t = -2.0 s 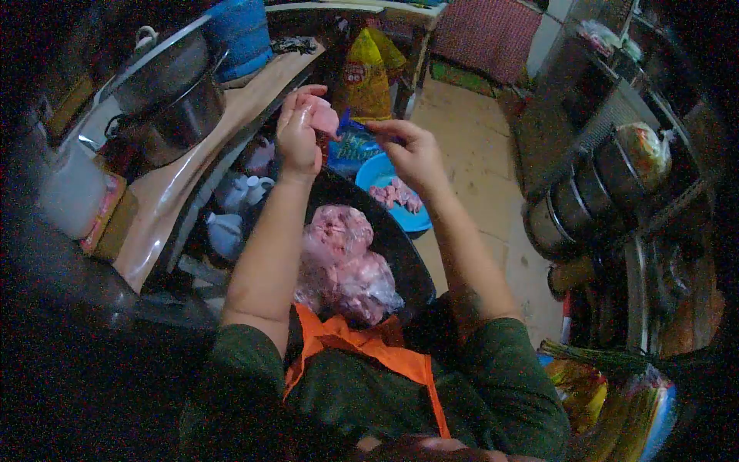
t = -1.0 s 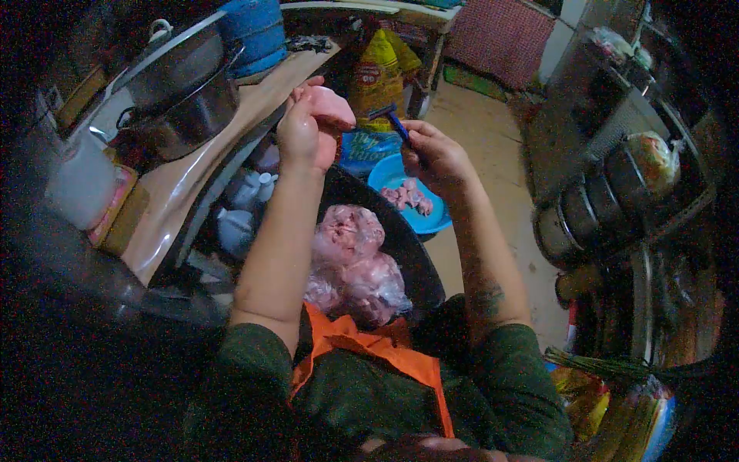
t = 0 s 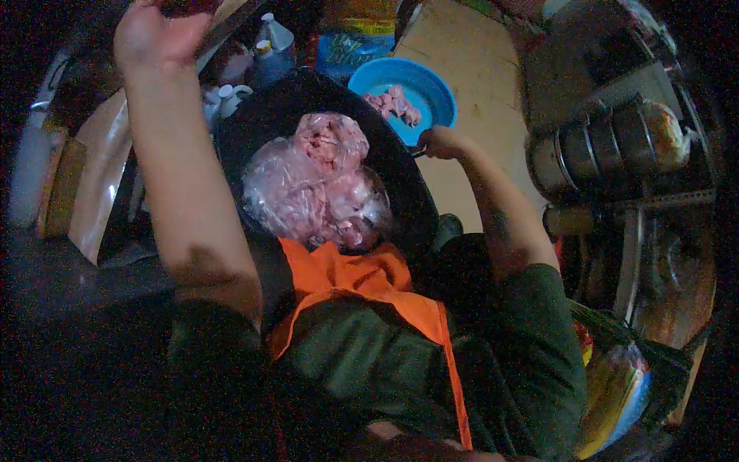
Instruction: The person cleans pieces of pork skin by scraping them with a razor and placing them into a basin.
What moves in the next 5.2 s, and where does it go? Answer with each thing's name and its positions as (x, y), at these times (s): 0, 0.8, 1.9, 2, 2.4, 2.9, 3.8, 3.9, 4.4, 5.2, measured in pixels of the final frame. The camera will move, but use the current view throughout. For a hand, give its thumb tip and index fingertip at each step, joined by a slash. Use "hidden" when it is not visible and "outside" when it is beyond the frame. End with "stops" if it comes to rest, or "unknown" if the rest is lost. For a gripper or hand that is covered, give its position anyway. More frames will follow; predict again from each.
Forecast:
pink piece of pork with skin: hidden hidden (345, 52) (355, 63) (328, 56) (325, 52) (350, 61) (347, 62) (290, 110) (415, 112)
blue disposable razor: (417, 152) (377, 116) (400, 44) (370, 43) (367, 42) (389, 63) (372, 74) (405, 66) (399, 28) (510, 141)
left hand: outside outside (324, 16)/(346, 9) (329, 19)/(352, 14) (296, 21)/(327, 17) (301, 27)/(323, 33) (339, 42)/(364, 42) (339, 42)/(363, 39) (276, 96)/(283, 109) (419, 88)/(433, 98)
right hand: (432, 157)/(420, 154) (397, 112)/(389, 105) (428, 80)/(422, 53) (414, 81)/(407, 52) (412, 87)/(403, 62) (417, 86)/(412, 71) (406, 84)/(412, 74) (419, 77)/(425, 67) (417, 37)/(412, 29) (509, 162)/(518, 143)

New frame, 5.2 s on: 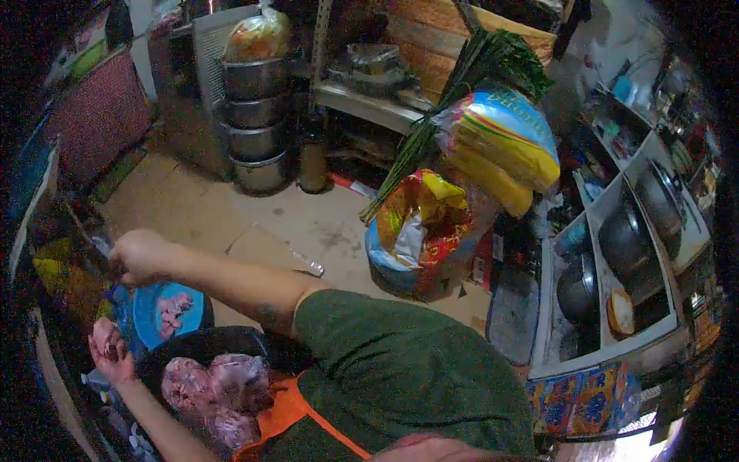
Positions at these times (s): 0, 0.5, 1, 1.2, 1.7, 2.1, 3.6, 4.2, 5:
pink piece of pork with skin: (106, 337) (83, 349) (62, 362) (64, 367) (70, 363) (96, 442) hidden (75, 359) (109, 368)
blue disposable razor: (112, 277) (87, 304) (61, 351) (61, 344) (66, 334) (46, 314) hidden (76, 296) (104, 334)
left hand: (89, 330)/(99, 317) (67, 351)/(75, 330) (49, 365)/(53, 362) (49, 365)/(53, 363) (53, 362)/(58, 353) unknown
right hand: (127, 282)/(116, 268) (100, 301)/(86, 287) (65, 337)/(62, 327) (64, 327)/(61, 318) (71, 322)/(68, 314) (53, 322)/(45, 316) (86, 334)/(80, 330) (78, 284)/(77, 280) (106, 328)/(105, 324)

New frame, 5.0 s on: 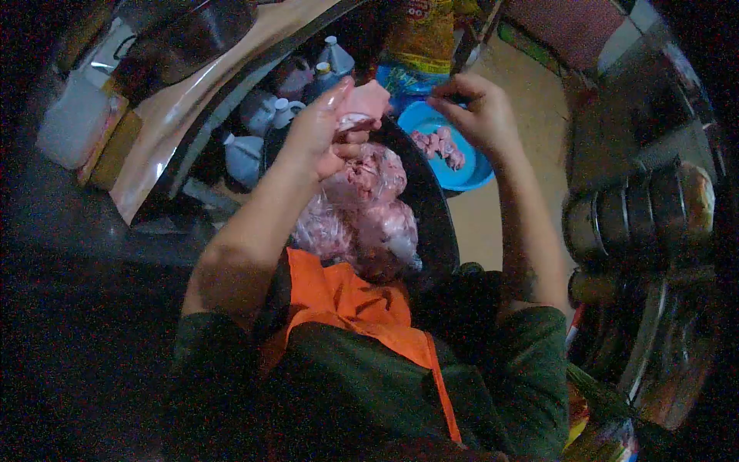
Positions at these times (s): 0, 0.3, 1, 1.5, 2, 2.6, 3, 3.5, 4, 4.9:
pink piece of pork with skin: (363, 106) (365, 109) (361, 107) (345, 112) (347, 109) (313, 60) (358, 33) (332, 41) (345, 58) (343, 60)
blue disposable razor: (416, 98) (401, 103) (414, 96) (442, 82) (428, 93) (454, 145) (466, 145) (461, 65) (501, 48) (473, 55)
left hand: (345, 79)/(370, 99) (352, 85)/(379, 104) (356, 82)/(367, 77) (329, 92)/(355, 81) (336, 108)/(351, 78) (293, 40)/(317, 42) (326, 15)/(356, 15) (311, 16)/(334, 19) (324, 38)/(358, 36) (313, 40)/(345, 40)
right hand: (428, 104)/(432, 100) (428, 106)/(432, 101) (433, 105)/(433, 101) (460, 93)/(460, 90) (445, 99)/(446, 94) (465, 142)/(456, 135) (460, 167)/(452, 162) (477, 81)/(466, 70) (523, 80)/(509, 60) (499, 86)/(487, 65)

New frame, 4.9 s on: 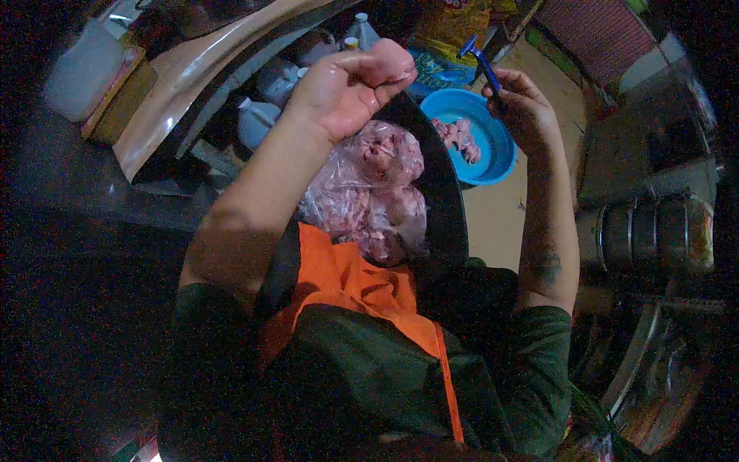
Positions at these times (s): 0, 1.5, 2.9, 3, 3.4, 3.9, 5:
pink piece of pork with skin: (387, 64) (410, 85) (440, 166) (441, 164) (427, 134) (345, 100) (307, 101)
blue disposable razor: (482, 64) (507, 43) (492, 100) (493, 101) (500, 96) (474, 109) (443, 70)
left hand: (366, 46)/(388, 48) (426, 90)/(421, 70) (455, 183)/(456, 162) (453, 180)/(456, 157) (427, 151)/(432, 99) (327, 106)/(353, 55) (288, 131)/(327, 60)
right hand: (501, 89)/(492, 72) (494, 73)/(485, 63) (479, 124)/(470, 119) (477, 124)/(467, 116) (475, 118)/(467, 113) (455, 132)/(461, 131) (428, 100)/(432, 92)

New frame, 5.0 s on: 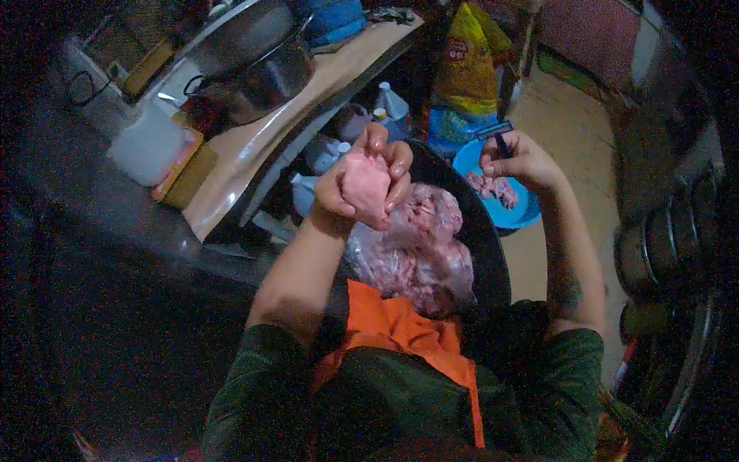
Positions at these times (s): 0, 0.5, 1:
pink piece of pork with skin: (366, 188) (415, 231) hidden
blue disposable razor: (499, 139) (580, 148) (596, 157)
left hand: (348, 221)/(384, 141) (431, 223)/(428, 215) (424, 204)/(421, 203)
right hand: (485, 174)/(488, 163) (563, 167)/(563, 169) (582, 169)/(586, 180)

